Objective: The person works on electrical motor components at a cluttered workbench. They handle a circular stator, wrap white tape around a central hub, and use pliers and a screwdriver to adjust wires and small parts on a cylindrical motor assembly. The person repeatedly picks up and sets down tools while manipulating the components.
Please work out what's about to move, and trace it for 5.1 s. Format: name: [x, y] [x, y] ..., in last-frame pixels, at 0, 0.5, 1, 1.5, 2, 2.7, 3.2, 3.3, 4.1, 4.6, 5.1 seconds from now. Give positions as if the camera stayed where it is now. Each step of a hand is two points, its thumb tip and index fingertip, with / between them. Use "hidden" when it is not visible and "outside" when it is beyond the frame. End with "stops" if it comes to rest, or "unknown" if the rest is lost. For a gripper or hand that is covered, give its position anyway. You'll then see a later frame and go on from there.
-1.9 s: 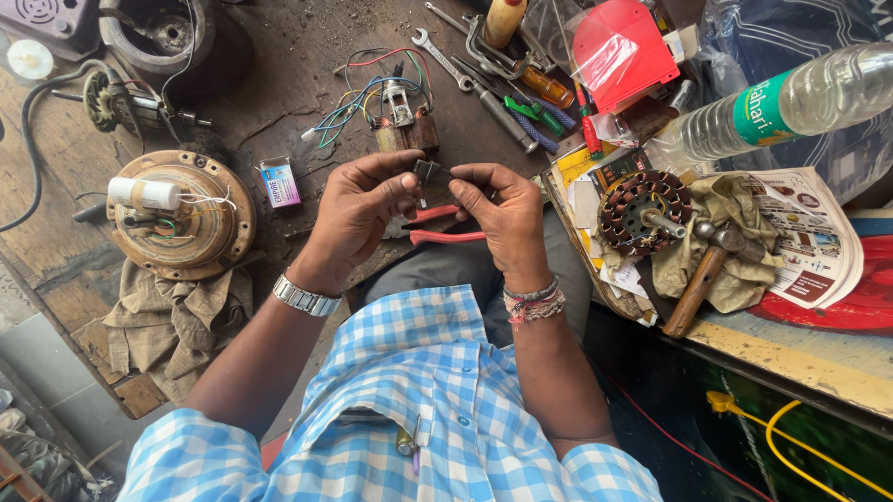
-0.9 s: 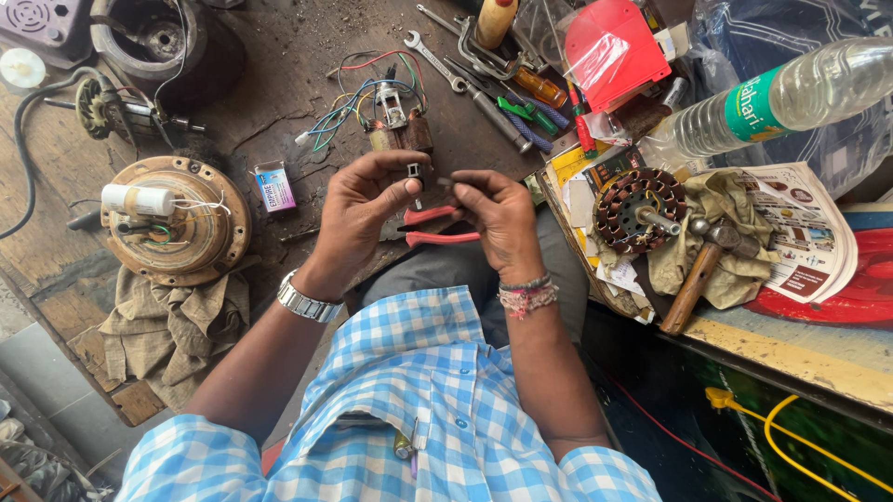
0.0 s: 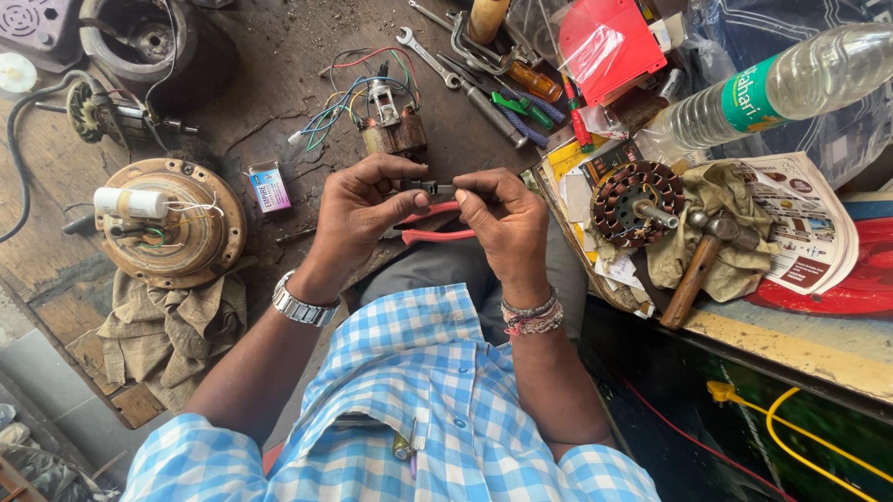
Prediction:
small electric motor with coloured wires: [392, 127] [392, 127] [392, 127] [392, 127] [392, 127] [397, 141] [436, 134] stops
small black brush holder: [423, 187] [431, 194] [435, 190] [445, 183] [468, 170] [464, 162] [457, 91] [457, 91] [460, 105] [460, 105] [468, 108]
left hand: [422, 197]/[425, 170] [435, 208]/[437, 184] [426, 201]/[428, 177] [417, 197]/[407, 152] [401, 180]/[349, 112] [424, 188]/[372, 88] [453, 182]/[422, 81] [450, 181]/[425, 79] [446, 189]/[441, 80] [444, 190]/[440, 78] [447, 186]/[447, 78]
right hand: [458, 193]/[458, 183] [450, 197]/[449, 186] [454, 200]/[458, 181] [468, 185]/[464, 168] [490, 177]/[480, 161] [483, 168]/[480, 153] [471, 97]/[471, 79] [471, 99]/[471, 81] [474, 112]/[470, 95] [477, 119]/[470, 97] [482, 117]/[484, 105]

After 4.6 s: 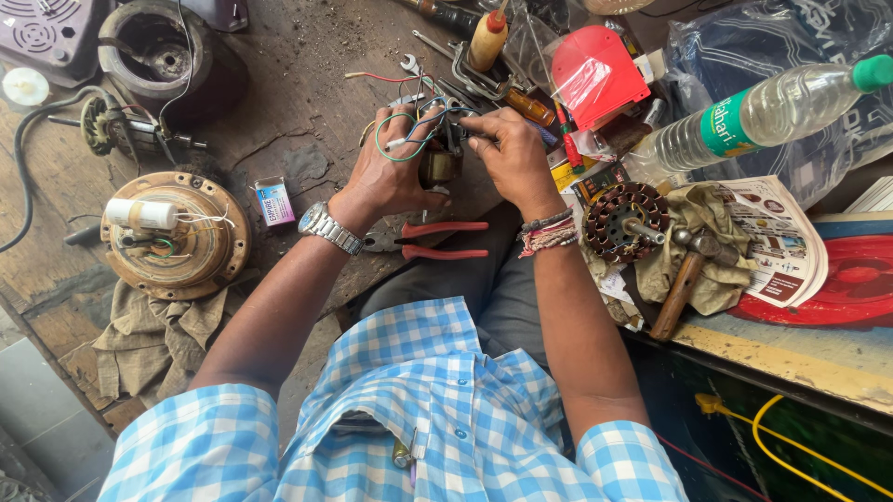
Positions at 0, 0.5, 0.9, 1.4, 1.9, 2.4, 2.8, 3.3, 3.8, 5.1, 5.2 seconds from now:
small electric motor with coloured wires: [438, 156] [441, 156] [441, 156] [442, 156] [443, 156] [444, 154] [446, 154] [451, 153] [463, 154] [419, 163] [421, 162]
small black brush holder: [456, 128] [464, 131] [463, 131] [463, 128] [464, 129] [462, 127] [464, 124] [469, 122] [481, 135] [431, 134] [433, 134]
left hand: [440, 208]/[438, 103] [443, 205]/[445, 103] [442, 205]/[446, 102] [443, 204]/[449, 104] [444, 205]/[452, 105] [446, 205]/[449, 102] [448, 203]/[449, 101] [450, 204]/[454, 102] [460, 202]/[460, 92] [434, 208]/[376, 116] [436, 207]/[380, 118]
right hand: [472, 141]/[466, 121] [477, 140]/[479, 129] [476, 142]/[475, 122] [477, 139]/[475, 122] [477, 141]/[476, 123] [472, 139]/[474, 120] [476, 136]/[475, 120] [480, 134]/[481, 119] [488, 145]/[487, 134] [439, 139]/[437, 125] [441, 139]/[440, 124]

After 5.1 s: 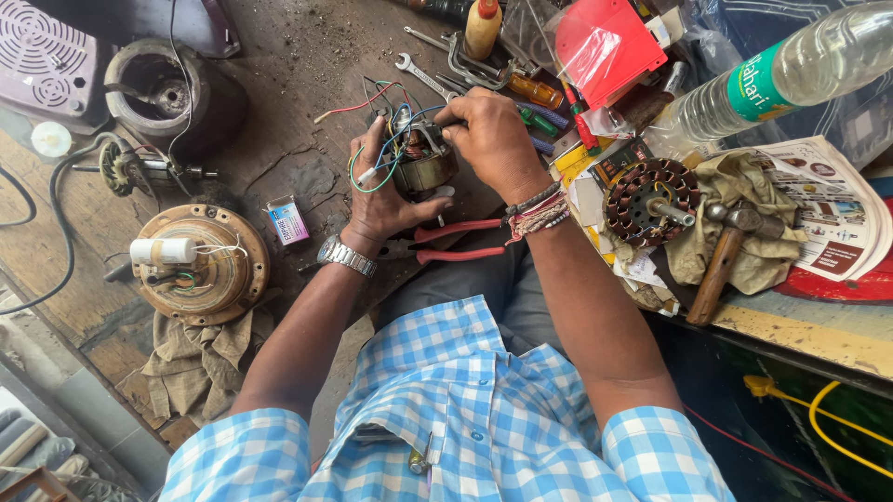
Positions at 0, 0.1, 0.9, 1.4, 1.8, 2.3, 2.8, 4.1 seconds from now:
small electric motor with coloured wires: [423, 162] [425, 161] [442, 153] stops
small black brush holder: [435, 128] [437, 127] [454, 117] stops
left hand: [448, 203]/[378, 117] [450, 202]/[383, 118] [474, 188]/[403, 125] [469, 192]/[431, 140] [468, 194]/[406, 118] [469, 191]/[417, 119] [469, 189]/[406, 118] [468, 190]/[409, 119]
right hand: [444, 132]/[441, 118] [447, 132]/[443, 116] [467, 121]/[460, 107] [463, 125]/[460, 110] [461, 126]/[456, 110] [471, 125]/[462, 103] [467, 125]/[461, 104] [464, 123]/[459, 104]

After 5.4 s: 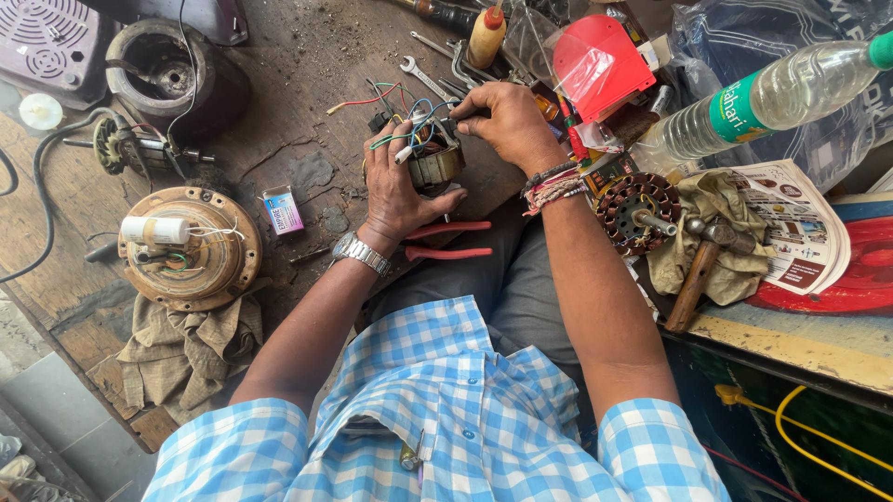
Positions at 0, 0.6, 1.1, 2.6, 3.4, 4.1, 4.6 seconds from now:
small electric motor with coloured wires: [434, 158] [437, 158] [435, 158] [426, 157] [415, 148] [414, 148] [421, 152]
small black brush holder: [448, 124] [451, 124] [451, 124] [440, 124] [423, 113] [422, 113] [429, 120]
left hand: [460, 195]/[408, 122] [461, 195]/[410, 122] [459, 194]/[410, 122] [455, 192]/[388, 120] [443, 179]/[363, 114] [442, 181]/[374, 123] [450, 188]/[386, 119]
right hand: [458, 130]/[455, 112] [460, 131]/[456, 113] [464, 138]/[454, 114] [448, 129]/[442, 110] [429, 113]/[424, 98] [429, 116]/[425, 101] [435, 123]/[433, 107]

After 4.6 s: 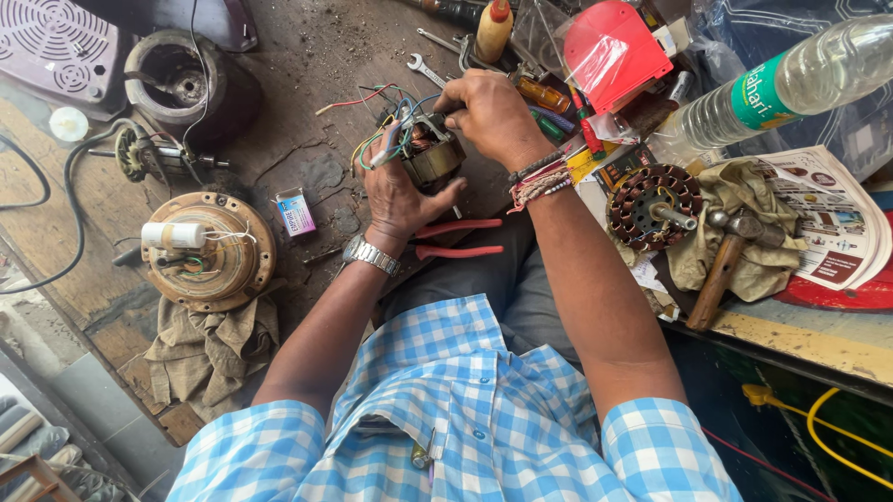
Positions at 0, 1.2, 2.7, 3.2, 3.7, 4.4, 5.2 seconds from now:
small electric motor with coloured wires: [431, 152] [424, 139] [410, 134] [413, 135] [416, 130] [413, 135] [411, 139]
green-handled screwdriver: [550, 127] [550, 127] [550, 127] [550, 127] [546, 123] [540, 117] [487, 158]
left hand: [462, 186]/[395, 120] [437, 184]/[408, 100] [418, 170]/[413, 110] [418, 166]/[415, 111] [430, 156]/[416, 112] [422, 163]/[412, 118] [422, 166]/[413, 121]
right hand: [445, 122]/[442, 106] [445, 114]/[442, 102] [447, 133]/[440, 118] [448, 122]/[444, 116] [530, 145]/[538, 131] [530, 124]/[539, 108] [456, 269]/[441, 235]

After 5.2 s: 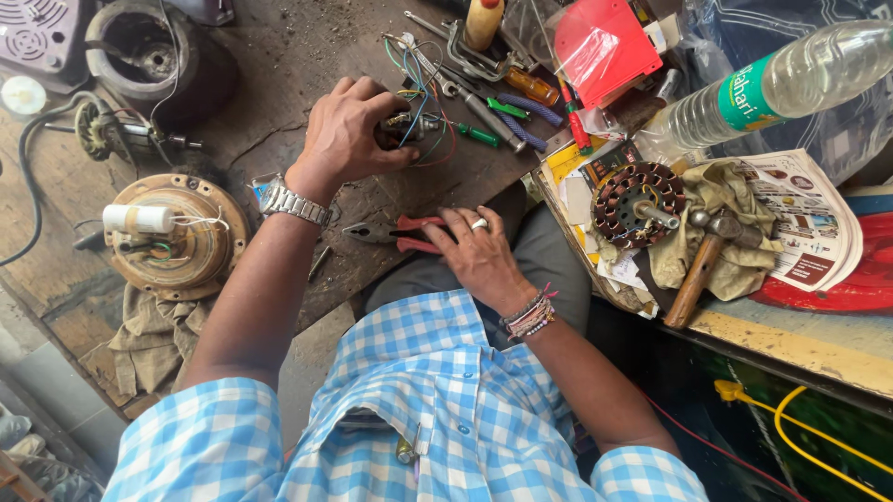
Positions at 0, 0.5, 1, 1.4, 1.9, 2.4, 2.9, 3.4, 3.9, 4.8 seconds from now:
red-handled pliers: [407, 233] [468, 238] [461, 181] [457, 175] [454, 174] [461, 165] [453, 165] [484, 214] [416, 241] [416, 241]
right hand: [440, 261]/[425, 226] [482, 282]/[480, 267] [453, 230]/[457, 218] [447, 220]/[454, 211] [439, 225]/[446, 212] [457, 203]/[460, 194] [445, 212]/[455, 203] [489, 261]/[489, 243] [450, 137]/[446, 115] [448, 116]/[448, 115]

